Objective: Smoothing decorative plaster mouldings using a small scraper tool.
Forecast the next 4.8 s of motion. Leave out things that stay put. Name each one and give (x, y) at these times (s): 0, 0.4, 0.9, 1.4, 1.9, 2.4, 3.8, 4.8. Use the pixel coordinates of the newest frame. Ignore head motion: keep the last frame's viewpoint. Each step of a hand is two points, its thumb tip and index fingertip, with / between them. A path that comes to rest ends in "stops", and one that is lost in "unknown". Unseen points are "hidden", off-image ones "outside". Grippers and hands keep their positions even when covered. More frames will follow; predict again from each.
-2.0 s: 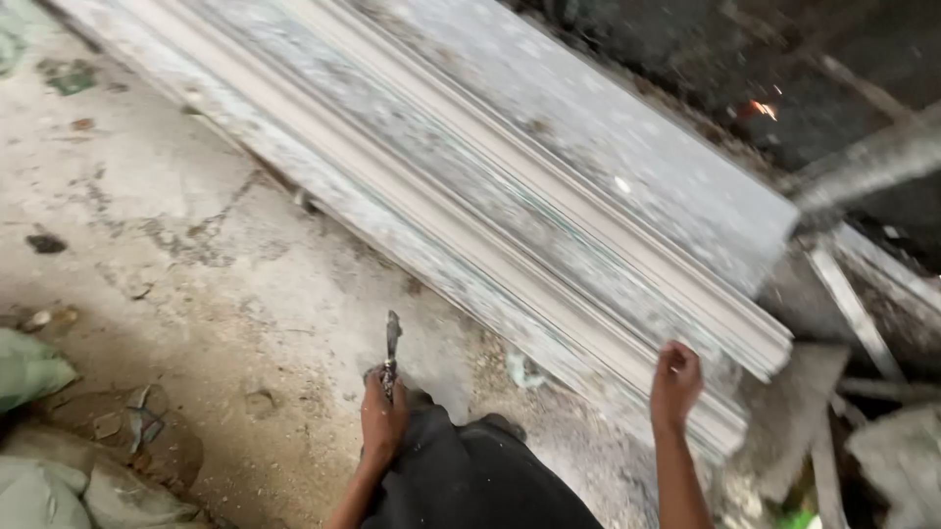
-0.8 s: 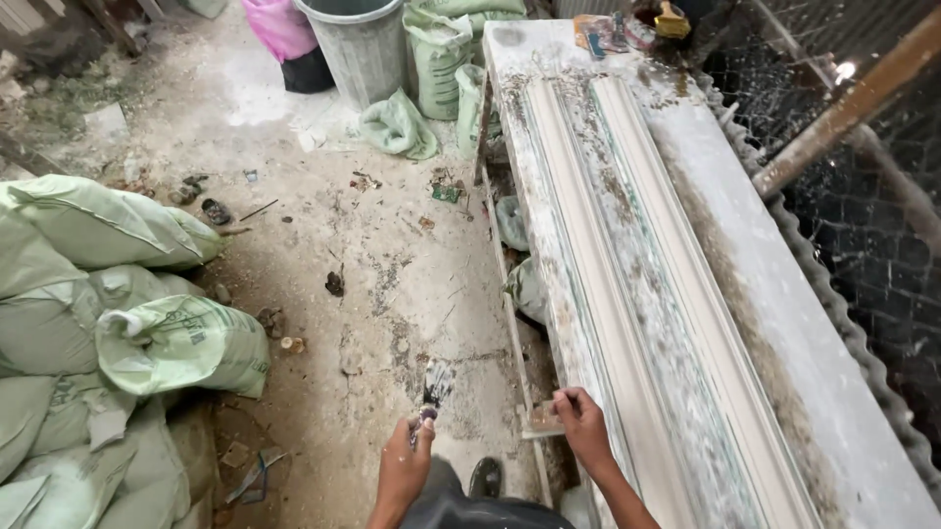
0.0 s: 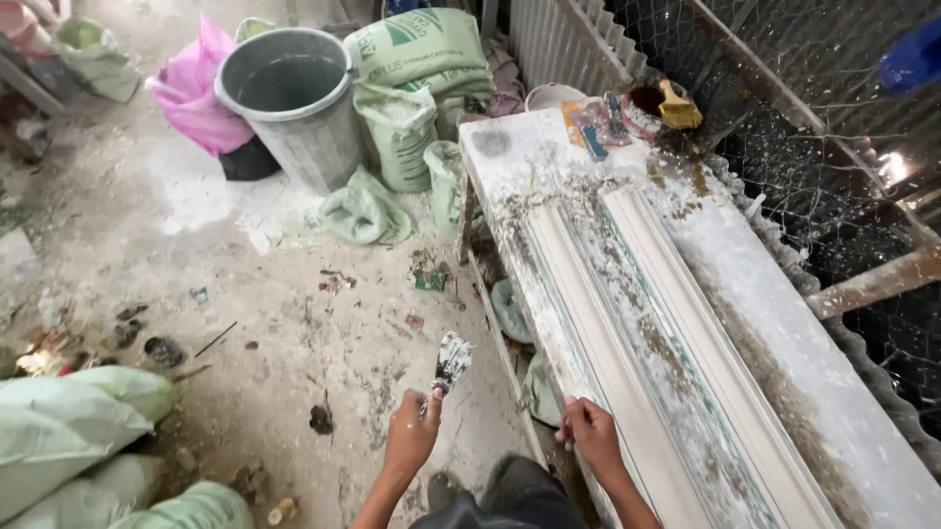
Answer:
small metal scraper with purple handle: (445, 373) (480, 327) (471, 237) (501, 121) (497, 104) (491, 129) (681, 250) (657, 210)
left hand: (437, 393)/(425, 405) (483, 350)/(467, 344) (472, 243)/(472, 247) (502, 134)/(502, 132) (497, 108)/(505, 107) (491, 130)/(492, 134) (655, 232)/(665, 208) (633, 214)/(638, 208)
right hand: (569, 399)/(565, 424) (579, 305)/(576, 321) (556, 261)/(565, 243) (596, 278)/(602, 273) (568, 245)/(577, 234) (562, 235)/(571, 223) (680, 268)/(689, 257) (671, 232)/(669, 219)

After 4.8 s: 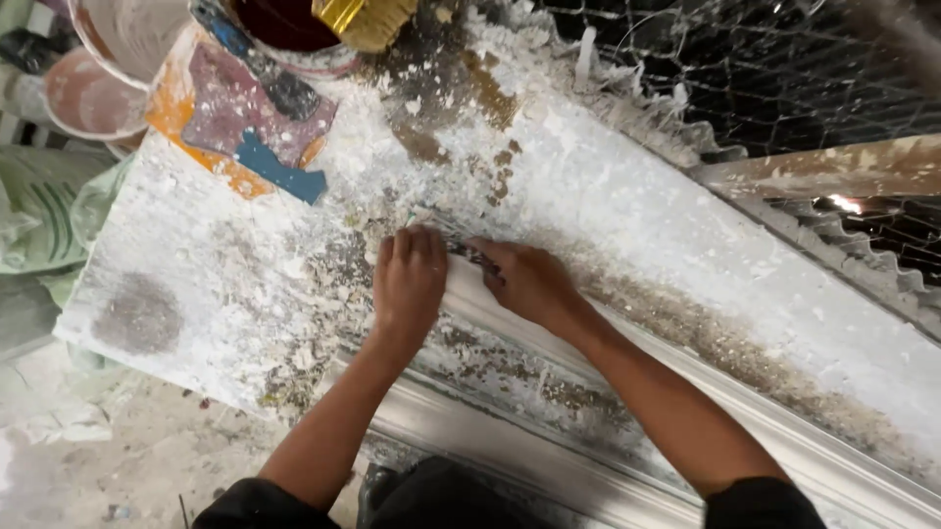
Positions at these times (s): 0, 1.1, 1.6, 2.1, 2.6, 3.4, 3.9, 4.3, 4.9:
small metal scraper with purple handle: (462, 250) (433, 235) (449, 246) (491, 258) (546, 279) (601, 316) (577, 303) (588, 302) (605, 313)
left hand: (434, 261)/(433, 242) (416, 239)/(442, 225) (450, 260)/(474, 243) (485, 271)/(495, 253) (569, 312)/(569, 264) (609, 323)/(606, 301) (581, 323)/(577, 294) (571, 319)/(600, 308) (590, 320)/(612, 306)
right hand: (504, 287)/(486, 249) (671, 437)/(705, 422) (670, 441)/(709, 424) (667, 438)/(707, 422) (673, 441)/(710, 422) (668, 436)/(709, 421) (739, 504)/(770, 488) (774, 503)/(799, 481) (774, 506)/(804, 485)

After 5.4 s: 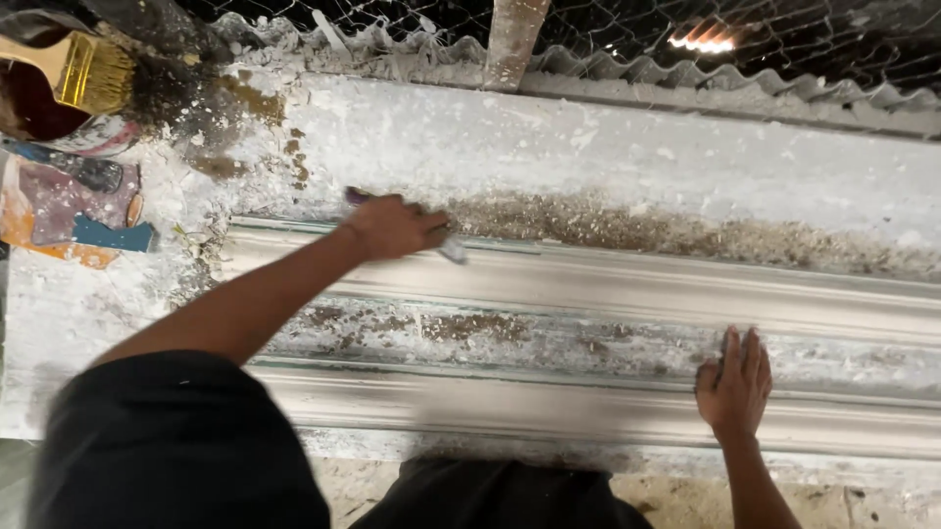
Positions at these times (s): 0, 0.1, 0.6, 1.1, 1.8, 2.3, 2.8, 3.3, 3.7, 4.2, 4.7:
small metal scraper with purple handle: (432, 240) (393, 235) (494, 248) (597, 245) (607, 258) (614, 260) (560, 256) (585, 262) (713, 264) (702, 265) (791, 277)
left hand: (413, 236)/(445, 229) (367, 228)/(411, 227) (477, 250)/(493, 238) (597, 248)/(600, 227) (599, 257)/(610, 247) (595, 266)/(608, 252) (553, 262)/(574, 247) (585, 282)/(593, 259) (708, 266)/(709, 251) (678, 261)/(685, 257) (778, 283)/(778, 271)
right hand: (712, 365)/(731, 331) (714, 362)/(733, 327) (715, 360)/(734, 328) (714, 362)/(738, 328) (706, 363)/(734, 329) (826, 359)/(850, 328) (836, 360)/(858, 332) stops

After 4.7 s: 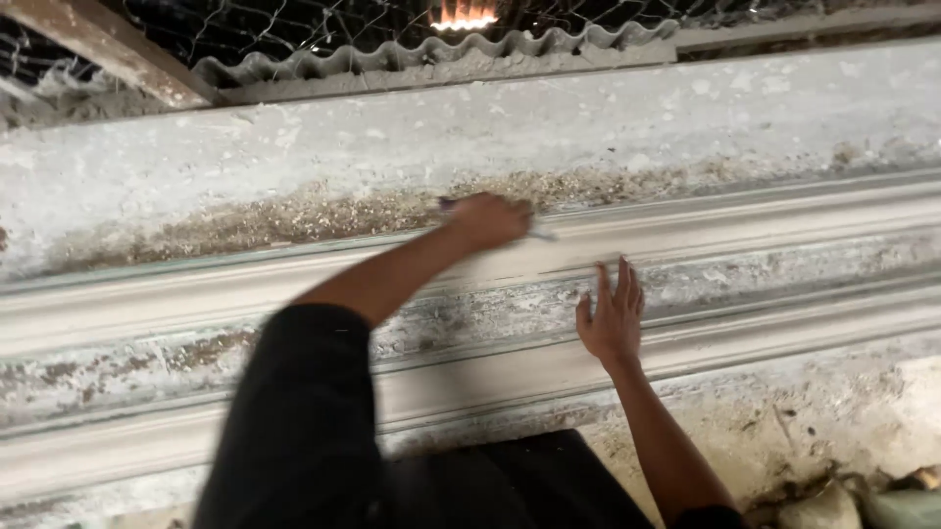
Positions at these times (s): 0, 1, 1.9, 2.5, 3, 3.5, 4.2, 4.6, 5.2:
small metal scraper with purple handle: (518, 226) (708, 188) outside outside outside outside outside outside outside
left hand: (503, 235)/(509, 222) (704, 202)/(696, 196) outside outside outside outside outside outside outside
right hand: (586, 297)/(601, 262) (863, 252)/(888, 226) (902, 256)/(926, 223) outside outside outside outside outside outside

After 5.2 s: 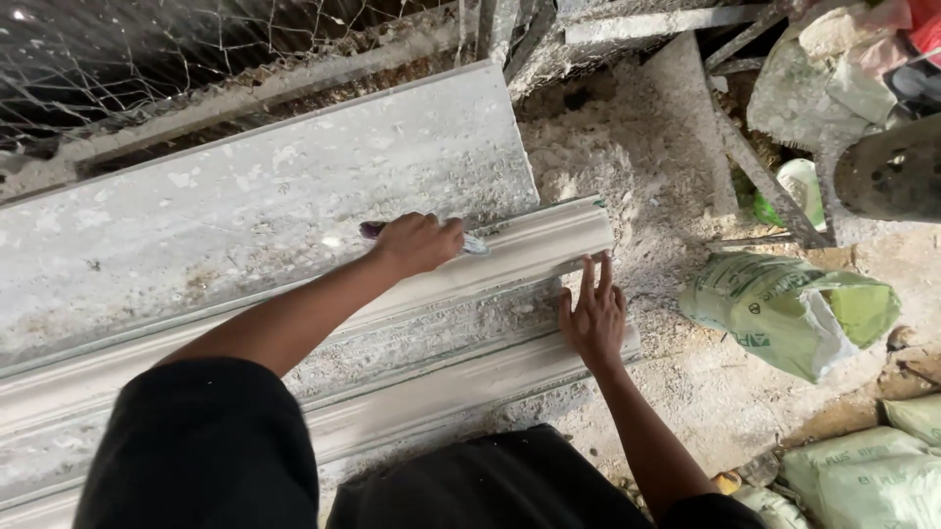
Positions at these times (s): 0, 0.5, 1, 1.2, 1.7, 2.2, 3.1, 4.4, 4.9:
small metal scraper with purple handle: (453, 240) (496, 225) (556, 213) (552, 211) (365, 286) outside outside outside outside
left hand: (446, 237)/(444, 224) (489, 225)/(481, 222) (549, 208)/(548, 189) (559, 212)/(557, 200) (377, 309)/(364, 301) outside outside outside outside
right hand: (570, 290)/(593, 256) (568, 287)/(593, 255) (570, 283)/(596, 252) (566, 283)/(591, 252) (561, 288)/(581, 252) (308, 388)/(309, 354) outside outside outside

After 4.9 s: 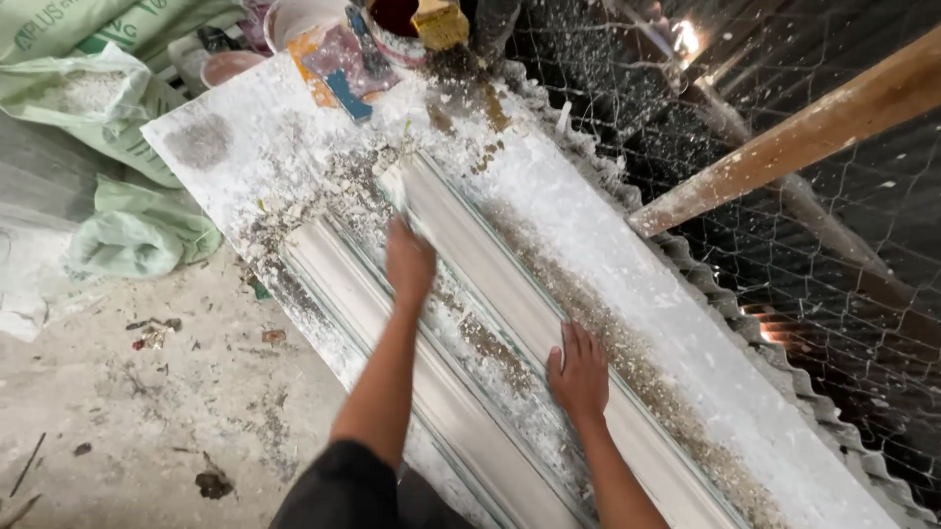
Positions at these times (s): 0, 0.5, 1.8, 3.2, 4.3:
small metal scraper with purple handle: (398, 210) (395, 204) (425, 232) (417, 221) (458, 260)
left hand: (412, 239)/(404, 218) (408, 234)/(397, 210) (444, 266)/(426, 242) (390, 225)/(409, 226) (424, 262)/(443, 262)
right hand: (556, 350)/(567, 322) (556, 350)/(566, 323) (557, 348)/(568, 322) (525, 446)/(553, 434) (524, 464)/(557, 463)

